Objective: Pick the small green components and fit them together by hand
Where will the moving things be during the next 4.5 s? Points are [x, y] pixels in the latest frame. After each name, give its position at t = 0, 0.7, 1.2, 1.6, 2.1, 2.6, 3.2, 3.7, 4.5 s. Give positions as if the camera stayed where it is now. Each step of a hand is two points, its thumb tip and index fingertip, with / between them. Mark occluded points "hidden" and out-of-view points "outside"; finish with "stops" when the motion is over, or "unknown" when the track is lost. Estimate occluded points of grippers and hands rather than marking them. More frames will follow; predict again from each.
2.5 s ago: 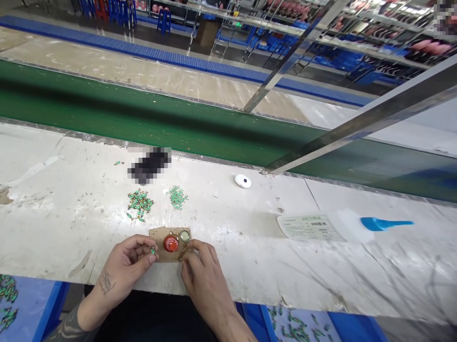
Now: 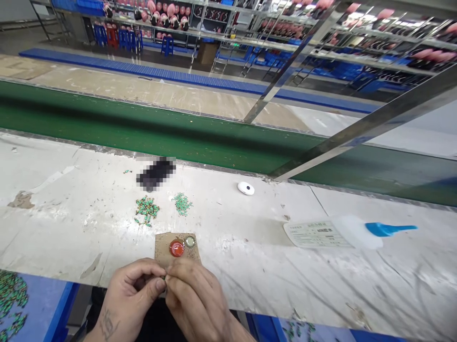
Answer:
left hand: [166, 278]/[166, 276] [162, 286]/[162, 291] [160, 284]/[159, 289] [162, 282]/[165, 278] [165, 280]/[170, 279] [164, 285]/[168, 287] [171, 283]/[172, 279] [172, 288]/[173, 292] [169, 286]/[168, 284]
right hand: [173, 284]/[162, 283] [169, 288]/[162, 296] [167, 289]/[158, 296] [175, 279]/[167, 290] [174, 282]/[166, 289] [172, 289]/[163, 291] [177, 284]/[175, 285] [171, 287]/[178, 293] [166, 284]/[172, 288]

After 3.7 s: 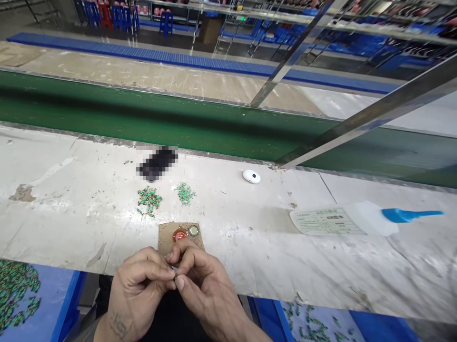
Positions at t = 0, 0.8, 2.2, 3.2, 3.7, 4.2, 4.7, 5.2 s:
left hand: [176, 278]/[177, 283] [173, 276]/[172, 274] [174, 277]/[174, 292] [171, 263]/[167, 266] [174, 267]/[173, 279] [174, 272]/[173, 285] [169, 267]/[170, 273] [167, 264]/[165, 264]
right hand: [175, 278]/[182, 283] [170, 275]/[176, 278] [175, 285]/[182, 290] [179, 273]/[176, 266] [180, 276]/[176, 271] [181, 282]/[179, 280] [172, 278]/[169, 273] [172, 273]/[172, 268]

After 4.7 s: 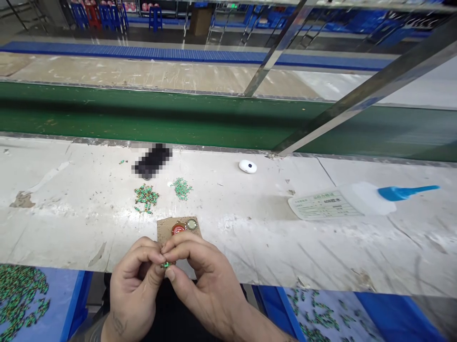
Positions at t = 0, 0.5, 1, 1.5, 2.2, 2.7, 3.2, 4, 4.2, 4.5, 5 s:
small green component: [166, 265] [167, 259] [172, 261] [172, 259] [170, 256] [276, 255] hidden hidden hidden hidden hidden
left hand: [163, 260]/[164, 266] [162, 258]/[161, 258] [167, 259]/[164, 259] [167, 261]/[168, 261] [165, 257]/[166, 257] unknown
right hand: [166, 270]/[161, 266] [166, 265]/[165, 261] [171, 266]/[174, 271] [170, 265]/[177, 274] [169, 259]/[175, 270] [280, 262]/[279, 264] [357, 297]/[352, 300] [210, 289]/[206, 274] [207, 291]/[211, 286] [203, 307]/[207, 304] [199, 295]/[204, 302]

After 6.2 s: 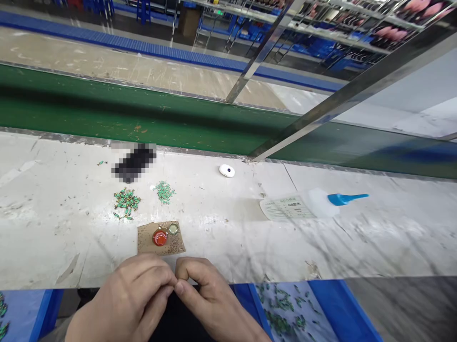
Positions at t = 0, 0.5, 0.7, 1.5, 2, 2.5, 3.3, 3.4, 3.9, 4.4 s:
tiny light green insert: hidden hidden hidden hidden hidden hidden [149, 245] [149, 248] [153, 259] [154, 259]
left hand: [165, 284]/[176, 288] [163, 280]/[169, 291] [148, 261]/[153, 269] [149, 235]/[155, 232] [141, 230]/[143, 237] [122, 236]/[124, 245] [150, 241]/[153, 253] [151, 244]/[150, 256] [147, 258]/[152, 266] [149, 263]/[154, 265]
right hand: [173, 282]/[186, 296] [169, 283]/[184, 297] [171, 258]/[175, 263] [162, 225]/[156, 231] [177, 207]/[171, 204] [177, 194]/[171, 188] [149, 242]/[154, 239] [150, 245]/[153, 242] [161, 260]/[153, 258] [166, 261]/[155, 261]

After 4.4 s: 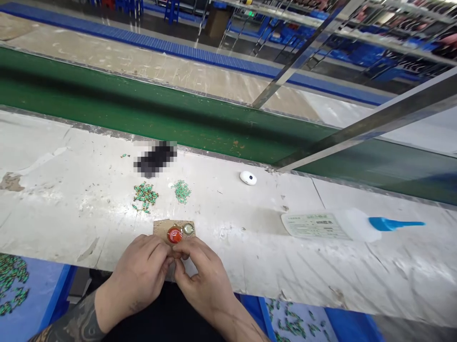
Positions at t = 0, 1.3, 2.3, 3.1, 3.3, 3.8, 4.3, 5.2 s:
small green component: hidden [136, 214] [145, 229] [171, 254] [171, 253] [170, 251] [170, 253] [168, 272]
tiny light green insert: [173, 253] [182, 238] [185, 238] [175, 253] [174, 252] [174, 251] hidden hidden
left hand: [167, 255]/[172, 259] [136, 215]/[133, 213] [149, 231]/[146, 227] [174, 257]/[171, 252] [174, 258]/[170, 250] [172, 256]/[170, 251] [175, 256]/[172, 250] [170, 264]/[168, 272]
right hand: [184, 257]/[175, 254] [190, 241]/[189, 238] [194, 242]/[192, 239] [182, 255]/[180, 254] [179, 255]/[178, 254] [178, 254]/[176, 256] [177, 258]/[173, 260] [177, 275]/[169, 279]

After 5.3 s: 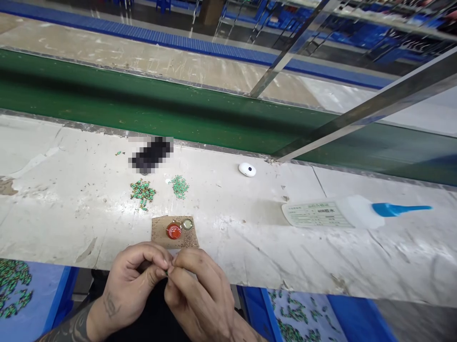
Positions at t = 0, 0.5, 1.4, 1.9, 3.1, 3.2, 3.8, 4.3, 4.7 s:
small green component: [167, 272] [170, 270] [173, 269] [172, 272] [171, 276] [172, 277] [173, 271] [176, 273] [178, 275]
left hand: [167, 266]/[167, 271] [170, 268]/[170, 266] [171, 268]/[176, 268] [170, 270]/[170, 273] [171, 277]/[172, 273] [170, 276]/[172, 276] [170, 272]/[171, 270] [171, 271]/[168, 271] [177, 275]/[176, 271]
right hand: [174, 273]/[166, 278] [178, 269]/[172, 280] [177, 270]/[175, 282] [173, 274]/[173, 288] [178, 277]/[173, 290] [179, 278]/[173, 291] [176, 276]/[172, 287] [173, 278]/[167, 287] [183, 274]/[180, 268]

